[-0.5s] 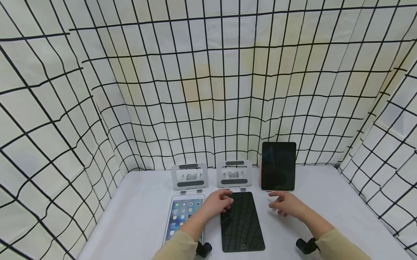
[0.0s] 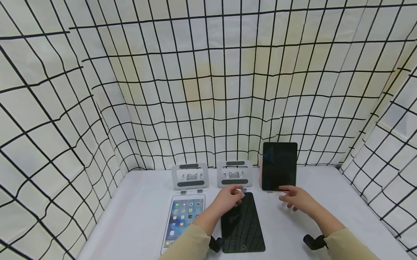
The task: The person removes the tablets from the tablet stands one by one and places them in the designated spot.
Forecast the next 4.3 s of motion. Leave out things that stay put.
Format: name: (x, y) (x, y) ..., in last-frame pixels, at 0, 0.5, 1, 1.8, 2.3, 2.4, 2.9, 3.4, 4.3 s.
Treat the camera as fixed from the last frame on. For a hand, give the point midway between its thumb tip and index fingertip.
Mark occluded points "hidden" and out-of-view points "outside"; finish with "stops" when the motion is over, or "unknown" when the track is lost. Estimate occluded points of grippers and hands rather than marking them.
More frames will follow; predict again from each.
left hand: (235, 190) (240, 183) (248, 175) (254, 167) (256, 166) (256, 166) (256, 166) (256, 167) (255, 161)
right hand: (270, 192) (281, 182) (288, 172) (286, 165) (286, 165) (286, 164) (287, 165) (290, 167) (291, 165)

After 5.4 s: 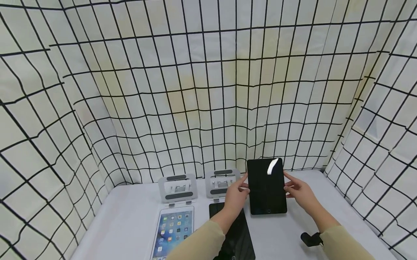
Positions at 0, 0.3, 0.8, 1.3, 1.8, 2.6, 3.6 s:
black tablet: (267, 186) (270, 195) (275, 208) (278, 218) (284, 227) stops
left hand: (240, 180) (243, 189) (247, 202) (247, 210) (252, 221) stops
right hand: (275, 178) (277, 185) (281, 198) (283, 207) (289, 216) stops

